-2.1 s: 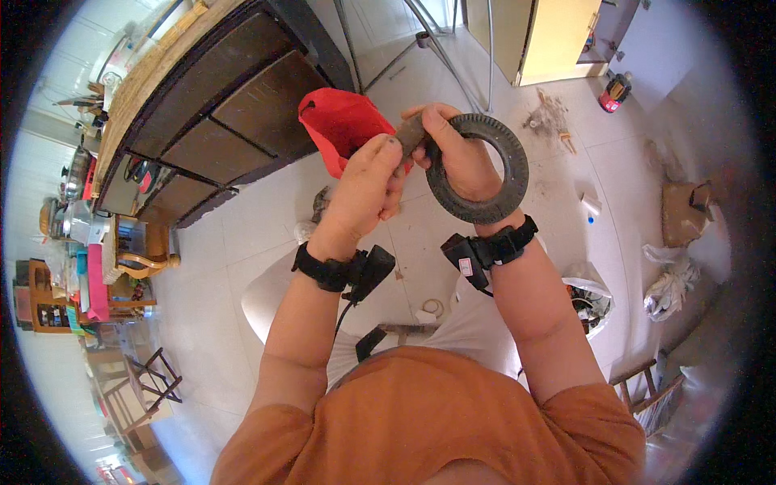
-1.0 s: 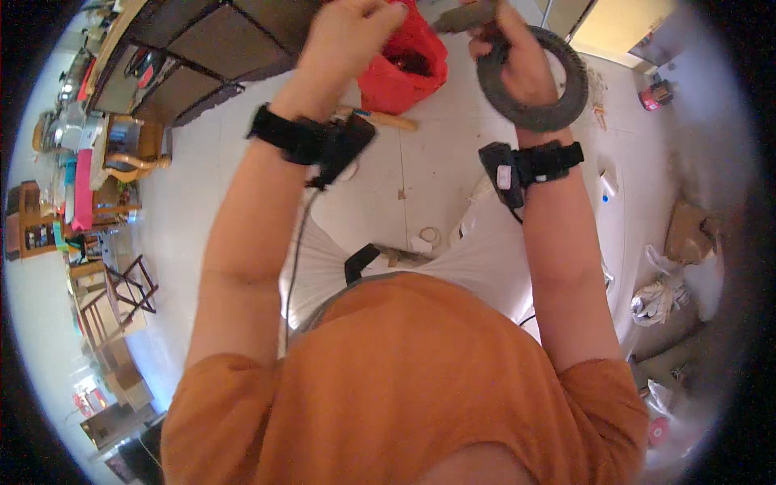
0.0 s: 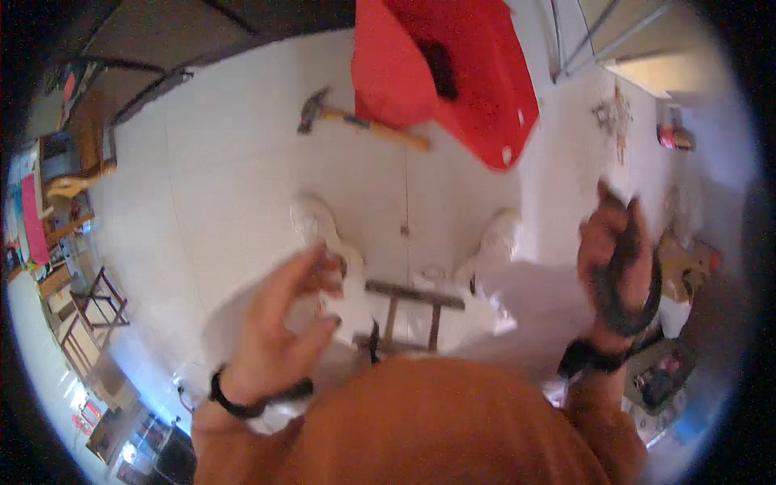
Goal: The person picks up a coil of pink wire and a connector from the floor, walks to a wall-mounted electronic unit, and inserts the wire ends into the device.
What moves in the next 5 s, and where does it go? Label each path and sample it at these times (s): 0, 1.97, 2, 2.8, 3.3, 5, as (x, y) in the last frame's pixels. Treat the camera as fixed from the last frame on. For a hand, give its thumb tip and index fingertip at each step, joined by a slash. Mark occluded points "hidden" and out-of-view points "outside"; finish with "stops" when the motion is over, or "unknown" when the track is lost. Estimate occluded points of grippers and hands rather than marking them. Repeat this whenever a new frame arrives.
dark metal ring gear: (627, 281) (436, 302) (419, 300) (270, 264) (268, 257) hidden
pointed metal plumb bob: (612, 204) (404, 291) (391, 289) (287, 264) (285, 258) (89, 444)
coil of pink wire: hidden (289, 291) (289, 291) (289, 291) (288, 316) outside
white work glove with orange cuff: hidden (294, 316) (294, 316) (294, 316) (300, 315) outside
thin wooden stick: hidden (304, 330) (304, 330) (304, 330) (310, 332) (132, 483)
left hand: (329, 322)/(320, 247) (297, 271)/(289, 256) (283, 274)/(278, 260) (350, 278)/(352, 283) (328, 302)/(321, 311) outside
right hand: (636, 200)/(605, 184) (384, 255)/(391, 274) (372, 255)/(382, 274) (285, 249)/(289, 266) (281, 246)/(289, 261) (97, 454)/(95, 447)

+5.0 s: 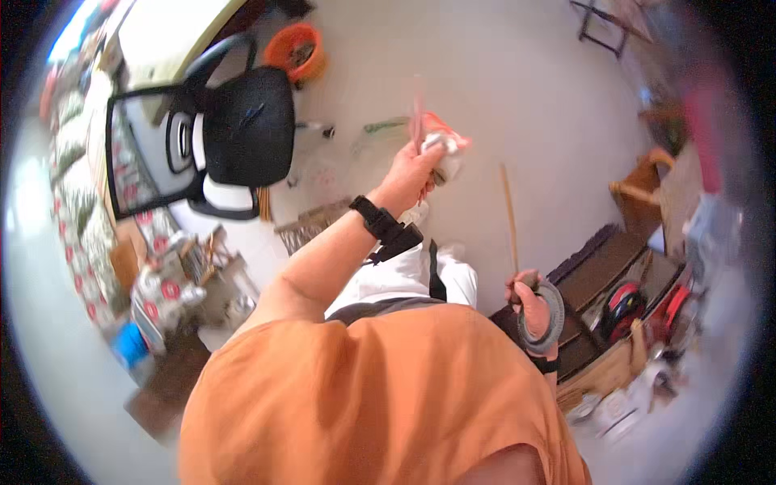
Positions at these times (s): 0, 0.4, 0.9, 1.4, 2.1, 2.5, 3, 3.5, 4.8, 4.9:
dark metal ring gear: (542, 315) (556, 226) (541, 183) (571, 149) (587, 153) (644, 100) (616, 59) (585, 33) (238, 100) (247, 100)
pointed metal plumb bob: (529, 283) (518, 215) (504, 196) (544, 160) (554, 147) (615, 102) (590, 67) (557, 44) (232, 145) (236, 145)
coil of pink wire: (417, 121) (437, 159) (400, 194) (264, 288) (235, 224) (211, 236) (168, 266) (141, 265) (202, 172) (191, 188)
white work glove with orange cuff: (444, 145) (471, 203) (456, 211) (287, 267) (278, 218) (238, 240) (192, 267) (159, 272) (241, 191) (230, 202)
thin wooden stick: (509, 218) (443, 161) (396, 195) (313, 190) (236, 189) (223, 206) (174, 234) (142, 247) (164, 148) (161, 165)
left hand: (430, 145)/(434, 151) (477, 188)/(482, 177) (448, 189)/(449, 181) (286, 255)/(288, 256) (269, 217)/(274, 212) (235, 262)/(234, 264) (206, 267)/(205, 275) (178, 277)/(173, 282) (262, 171)/(253, 167) (258, 185)/(250, 180)
right hand: (519, 284)/(518, 286) (516, 217)/(515, 218) (501, 198)/(503, 200) (532, 142)/(536, 154) (553, 132)/(550, 142) (608, 86)/(605, 91) (583, 48)/(580, 52) (547, 20)/(544, 28) (205, 142)/(213, 162) (208, 137)/(215, 159)

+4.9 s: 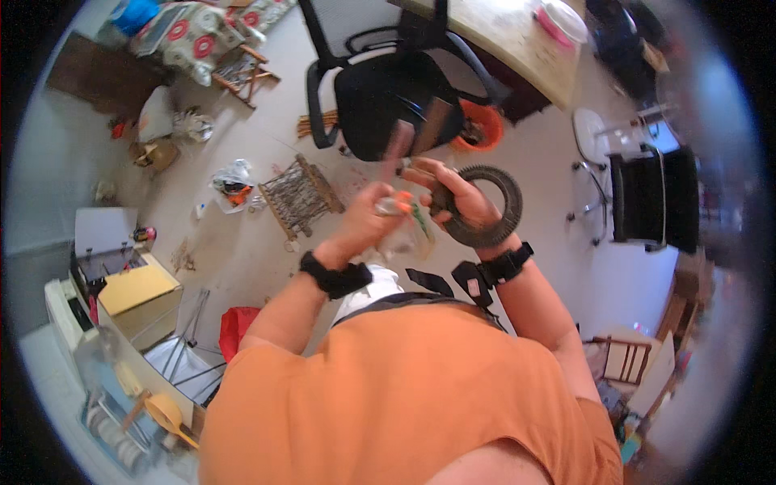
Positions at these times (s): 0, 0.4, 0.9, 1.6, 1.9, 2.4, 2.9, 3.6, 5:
dark metal ring gear: (481, 206) (520, 232) (606, 327) (617, 378) (635, 374) (650, 366) (678, 335) (688, 329) (711, 279)
pointed metal plumb bob: (440, 194) (480, 195) (609, 288) (627, 356) (642, 358) (655, 353) (682, 324) (690, 321) (712, 273)
coil of pink wire: (395, 152) (265, 123) (535, 182) (647, 273) (672, 290) (687, 297) (708, 252) (712, 266) (715, 212)
white work glove with orange cuff: (395, 209) (289, 161) (470, 193) (591, 258) (619, 275) (645, 286) (683, 239) (688, 259) (704, 211)
left hand: (401, 211)/(400, 196) (299, 144)/(299, 143) (525, 215)/(518, 216) (633, 292)/(633, 292) (662, 300)/(662, 300) (679, 303)/(679, 303) (702, 261)/(701, 261) (708, 272)/(707, 272) (712, 218)/(712, 218)
right hand: (444, 163)/(420, 165) (498, 187)/(474, 167) (623, 286)/(610, 266) (629, 358)/(631, 347) (644, 361)/(646, 351) (656, 357)/(657, 350) (683, 327)/(683, 320) (691, 324)/(691, 318) (712, 275)/(712, 271)

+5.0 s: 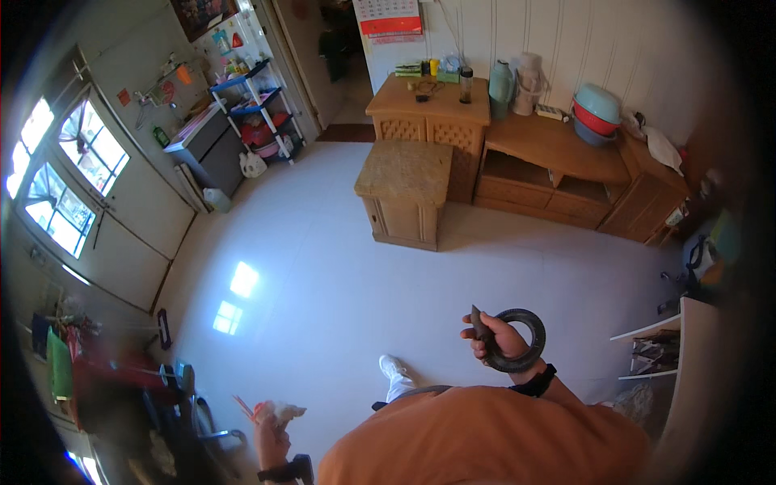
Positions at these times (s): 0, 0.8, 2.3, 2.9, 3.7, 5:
dark metal ring gear: (513, 341) (428, 216) (249, 99) (262, 97) (246, 92) (248, 82)
pointed metal plumb bob: (479, 327) (407, 204) (240, 103) (267, 91) (254, 90) (248, 77)
coil of pink wire: (246, 409) (298, 223) (241, 107) (258, 103) (245, 99) (243, 83)
white work glove with orange cuff: (280, 412) (396, 184) stops
left hand: (271, 413)/(273, 406) (303, 237)/(303, 246) (239, 112)/(241, 117) (217, 65)/(220, 66) (244, 60)/(242, 59) (232, 51)/(237, 47)
right hand: (484, 310)/(468, 319) (413, 193)/(404, 198) (242, 98)/(238, 106) (268, 88)/(270, 89) (255, 86)/(260, 88) (248, 73)/(254, 74)

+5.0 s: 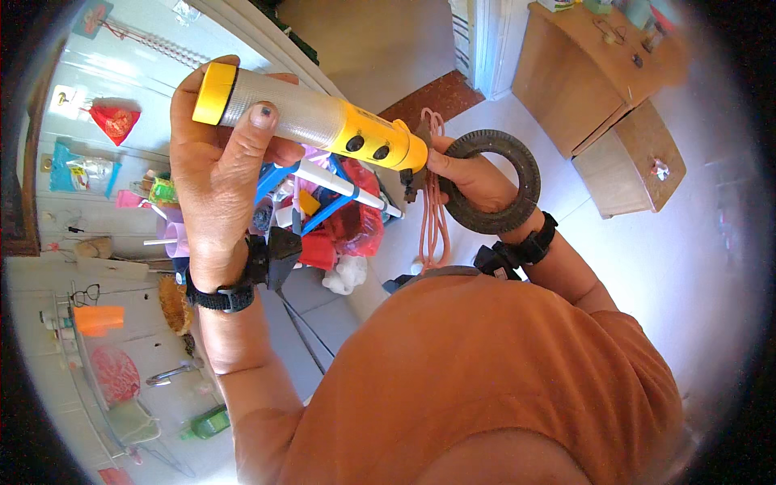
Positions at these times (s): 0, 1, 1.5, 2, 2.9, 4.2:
dark metal ring gear: (489, 182) (511, 187) (461, 195) (464, 208) (673, 368) (730, 348)
pointed metal plumb bob: (415, 164) (460, 152) (398, 141) (401, 135) (685, 315) hidden
coil of pink wire: (433, 200) (479, 188) (412, 162) (414, 162) (682, 331) (732, 337)
yellow and clear flashlight: (310, 118) (125, 207) (178, 170) (171, 176) (171, 176) hidden
left hand: (264, 97)/(238, 65) (105, 200)/(99, 211) (162, 158)/(150, 160) (149, 137)/(128, 124) (682, 311)/(674, 316) unknown
right hand: (427, 150)/(404, 135) (471, 140)/(451, 137) (399, 148)/(402, 127) (412, 135)/(414, 128) (694, 325)/(691, 312) unknown

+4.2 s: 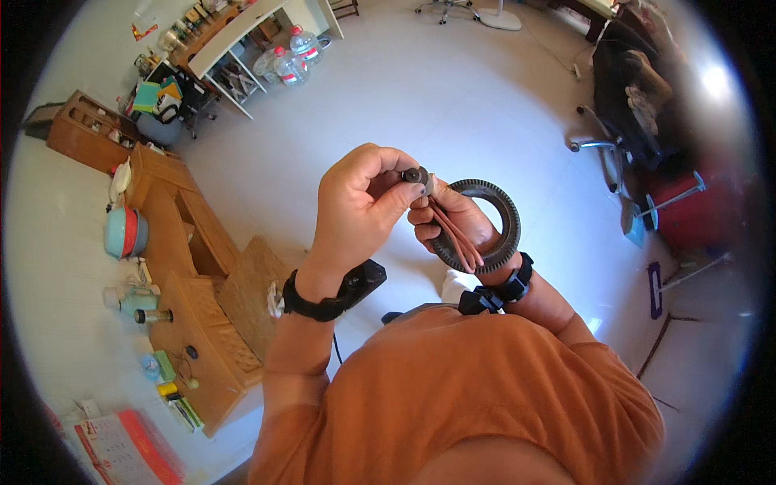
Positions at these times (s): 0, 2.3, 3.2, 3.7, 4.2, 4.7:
dark metal ring gear: (474, 226) outside outside outside outside outside
pointed metal plumb bob: (418, 179) outside outside outside outside outside
coil of pink wire: (451, 230) outside outside outside outside outside
left hand: (419, 186)/(413, 176) outside outside outside outside outside
right hand: (437, 177)/(420, 191) outside outside outside outside outside

